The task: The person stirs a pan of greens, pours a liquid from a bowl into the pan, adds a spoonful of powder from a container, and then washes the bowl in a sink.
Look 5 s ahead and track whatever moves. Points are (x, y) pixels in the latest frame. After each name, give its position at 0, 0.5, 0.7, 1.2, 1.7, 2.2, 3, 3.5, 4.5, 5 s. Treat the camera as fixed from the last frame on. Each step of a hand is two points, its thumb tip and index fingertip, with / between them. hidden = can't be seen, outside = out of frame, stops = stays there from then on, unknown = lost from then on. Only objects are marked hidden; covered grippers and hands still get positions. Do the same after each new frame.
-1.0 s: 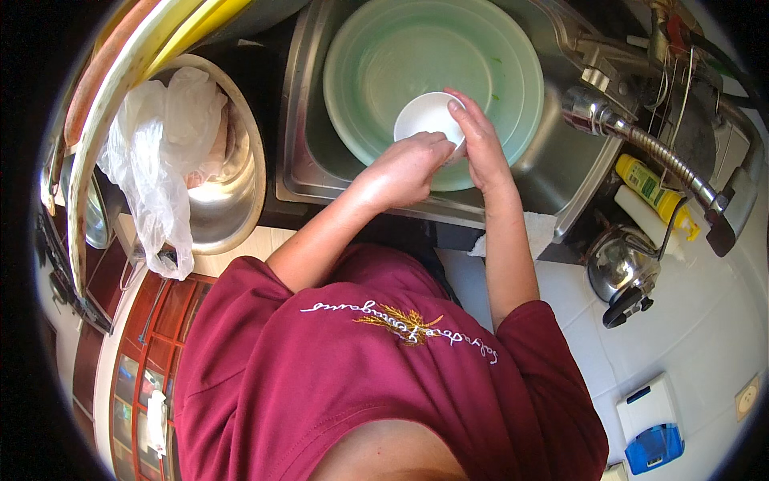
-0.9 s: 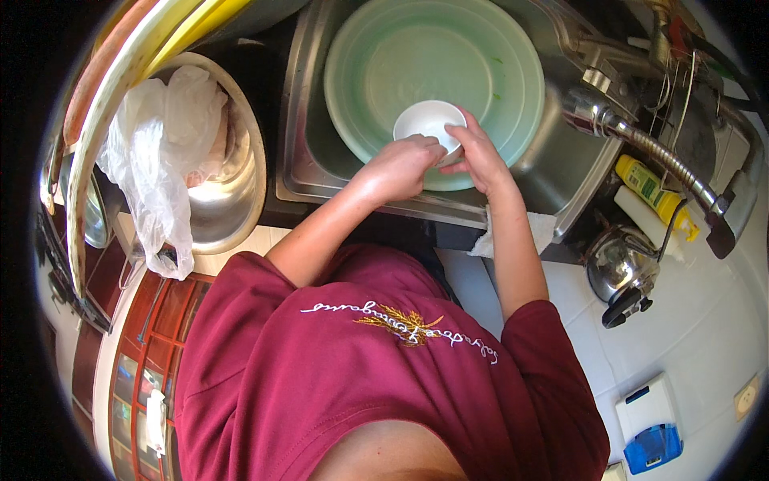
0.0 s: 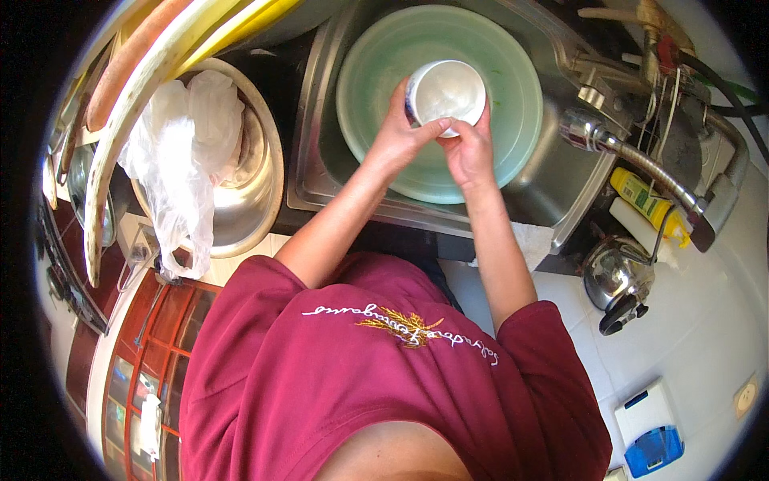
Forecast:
small white bowl with blue pattern: (446, 99) (452, 92) (454, 90) (450, 100) (449, 106) (459, 127) (459, 131) (463, 132) (457, 111) (484, 118)
left hand: (439, 119)/(412, 81) (439, 118)/(427, 67) (439, 114)/(431, 67) (434, 114)/(427, 72) (433, 123)/(428, 83) (446, 141)/(449, 102) (436, 103)/(451, 103) (425, 96)/(450, 112) (425, 88)/(442, 92) (412, 111)/(429, 129)
right hand: (452, 118)/(474, 84) (449, 104)/(455, 111) (449, 100)/(451, 107) (456, 103)/(466, 107) (466, 97)/(483, 94) (441, 144)/(437, 142) (445, 117)/(437, 114) (435, 136)/(427, 136) (449, 154)/(462, 143) (511, 105)/(493, 96)

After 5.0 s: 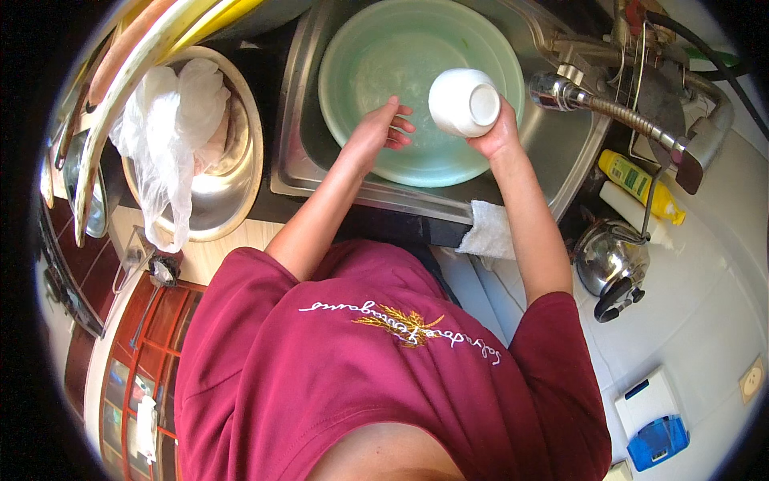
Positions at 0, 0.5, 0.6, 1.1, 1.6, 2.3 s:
small white bowl with blue pattern: (464, 102) (462, 94) (468, 90) (484, 104) (456, 135) (461, 196)
left hand: (391, 96)/(410, 115) (408, 149)/(396, 102) (406, 163)/(407, 131) (394, 200)/(427, 179) (227, 222)/(234, 214) (174, 174)/(183, 157)
right hand: (490, 88)/(472, 80) (495, 81)/(476, 72) (498, 79)/(480, 72) (523, 95)/(507, 87) (498, 145)/(496, 129) (519, 250)/(508, 181)

